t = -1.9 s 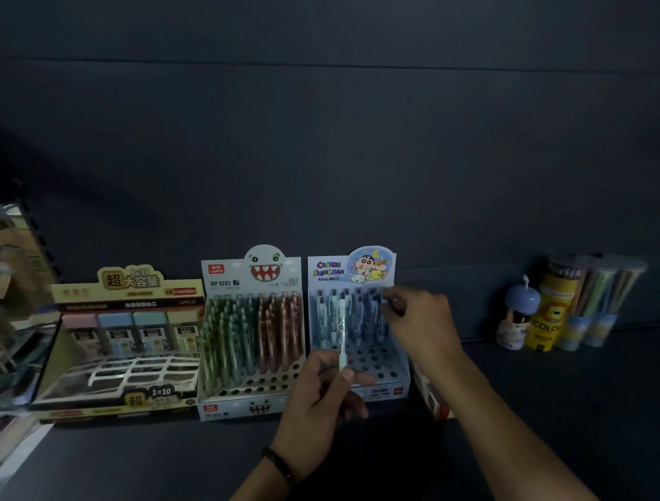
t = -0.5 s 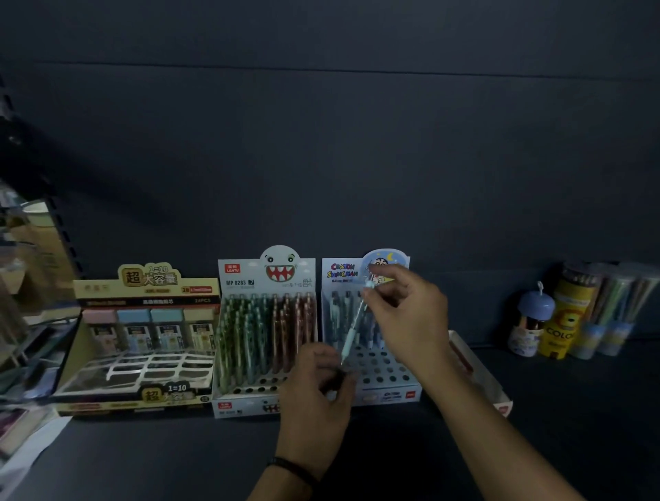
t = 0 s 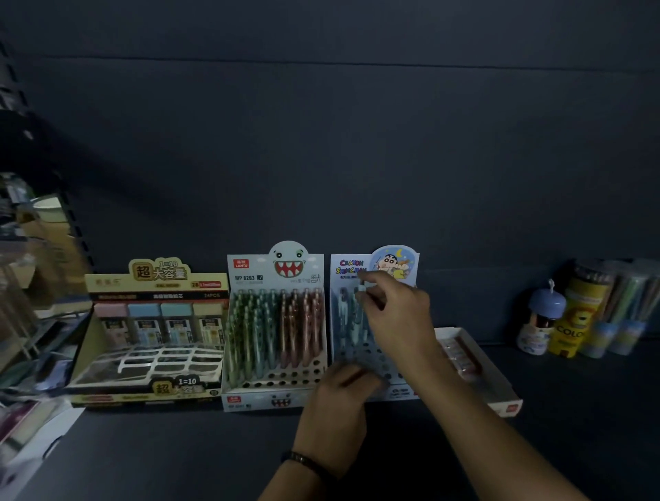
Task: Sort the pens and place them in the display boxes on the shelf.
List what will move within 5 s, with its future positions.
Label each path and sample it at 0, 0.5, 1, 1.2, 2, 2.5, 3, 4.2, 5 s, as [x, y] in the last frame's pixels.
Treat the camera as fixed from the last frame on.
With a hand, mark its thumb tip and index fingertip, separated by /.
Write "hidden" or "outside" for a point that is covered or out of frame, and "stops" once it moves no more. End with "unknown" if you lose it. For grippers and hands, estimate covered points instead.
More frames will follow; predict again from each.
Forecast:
left hand: [362, 391]/[385, 390] [367, 395]/[381, 404] [396, 424]/[409, 434] outside unknown
right hand: [361, 293]/[360, 275] [360, 302]/[353, 295] [455, 415]/[453, 412] outside unknown

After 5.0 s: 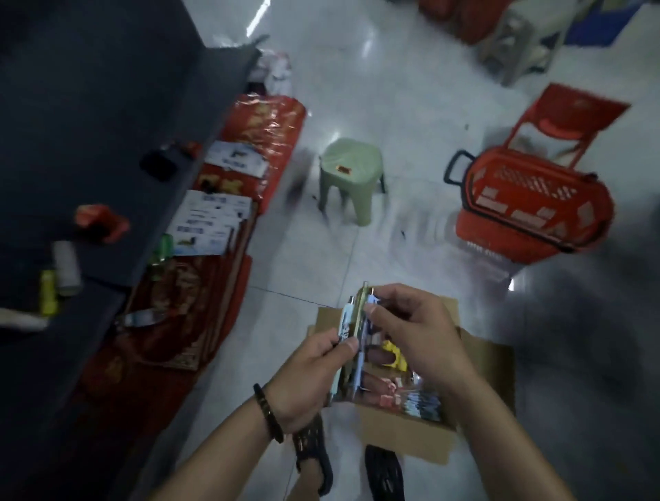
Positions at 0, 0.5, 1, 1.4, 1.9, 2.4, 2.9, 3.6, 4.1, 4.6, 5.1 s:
lavender blue pen: [364, 339] outside hidden hidden hidden hidden hidden hidden hidden hidden hidden
olive green pen: [354, 333] outside hidden hidden hidden hidden hidden hidden hidden hidden hidden
mint green pen: [341, 346] outside hidden hidden hidden hidden hidden hidden hidden hidden hidden
left hand: [356, 339]/[376, 341] outside unknown
right hand: [368, 310]/[362, 304] outside unknown

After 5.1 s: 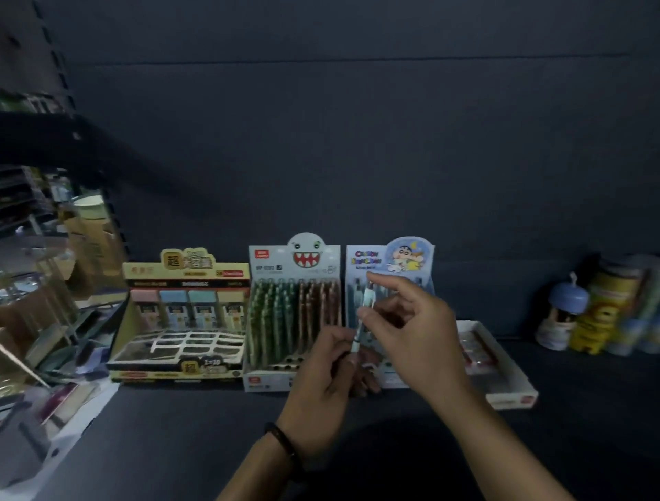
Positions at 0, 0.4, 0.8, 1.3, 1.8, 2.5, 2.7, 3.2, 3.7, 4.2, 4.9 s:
mint green pen: [362, 325] [397, 304] [384, 309] [377, 314] hidden hidden hidden hidden hidden hidden hidden
left hand: [352, 350]/[357, 340] [371, 377]/[375, 362] [357, 384]/[378, 371] [361, 391]/[382, 372] [397, 419]/[404, 416] unknown
right hand: [363, 309]/[367, 277] [404, 277]/[404, 255] [389, 285]/[389, 269] [386, 294]/[382, 301] [455, 391]/[453, 387] unknown

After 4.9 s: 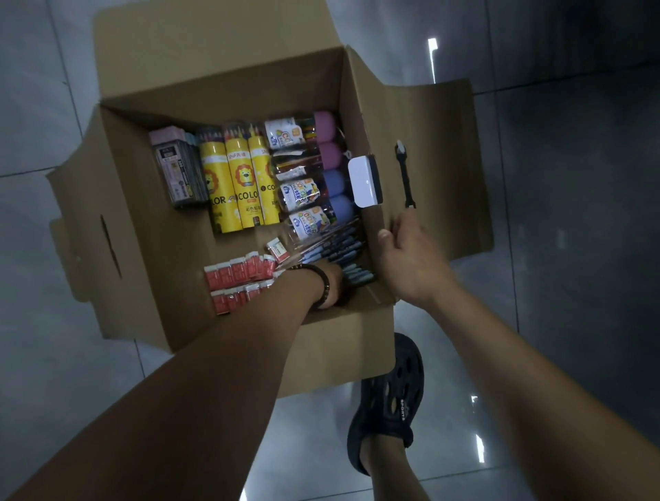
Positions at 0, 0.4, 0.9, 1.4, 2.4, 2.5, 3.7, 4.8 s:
left hand: [325, 293]/[322, 294] [327, 266]/[330, 263] unknown
right hand: [382, 227]/[387, 231] [389, 226]/[403, 223] unknown

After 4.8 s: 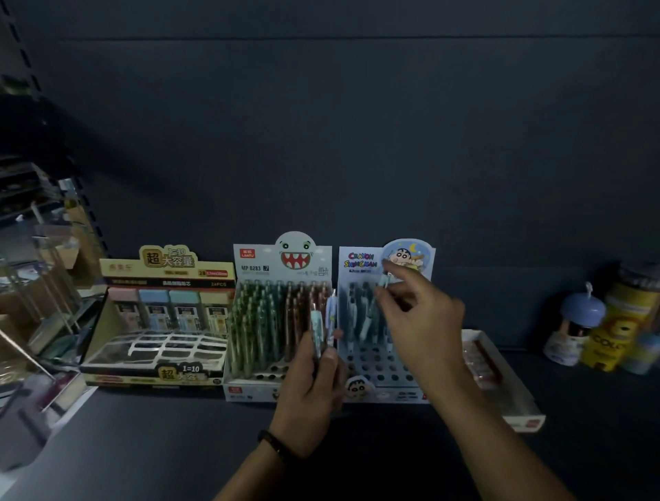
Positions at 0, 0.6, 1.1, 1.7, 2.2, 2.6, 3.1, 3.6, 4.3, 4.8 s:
mint green pen: [373, 308] [360, 324] hidden hidden hidden hidden hidden hidden hidden hidden
lavender blue pen: [331, 333] [342, 332] [366, 325] [416, 313] [409, 326] hidden hidden hidden hidden hidden
mint green pen: [318, 346] [328, 348] [337, 347] [338, 351] [353, 344] [368, 341] [388, 315] [376, 329] hidden hidden
left hand: [331, 344]/[340, 335] [342, 355]/[344, 352] [351, 360]/[353, 349] [338, 358]/[360, 364] [344, 361]/[364, 351] [357, 372]/[356, 353] [367, 388]/[368, 378] [359, 391]/[369, 383] outside unknown
right hand: [378, 289]/[383, 262] [366, 307]/[357, 300] [367, 312]/[376, 280] [418, 299]/[425, 274] [407, 311]/[402, 288] [370, 330]/[377, 306] [394, 298]/[391, 274] [382, 312]/[378, 291] outside unknown

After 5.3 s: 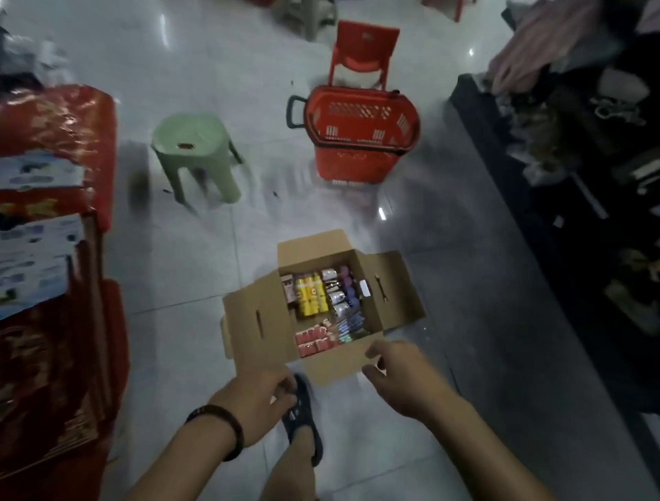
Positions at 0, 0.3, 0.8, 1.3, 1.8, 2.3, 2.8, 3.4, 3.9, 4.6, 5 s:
mint green pen: hidden hidden hidden hidden hidden [358, 310] [322, 268] outside hidden hidden hidden
pair of pink pens: hidden hidden hidden hidden hidden [355, 309] [317, 297] outside hidden hidden hidden
left hand: [294, 390]/[297, 387] [333, 338]/[336, 333] [355, 335]/[352, 321] [344, 330]/[336, 315] [347, 323]/[346, 316] [357, 315]/[356, 319] [331, 278]/[334, 278] outside unknown
right hand: [360, 365]/[363, 355] [375, 305]/[375, 305] [367, 296]/[370, 296] [367, 298]/[369, 297] [367, 298]/[369, 296] [371, 291]/[373, 287] [318, 254]/[320, 254] unknown

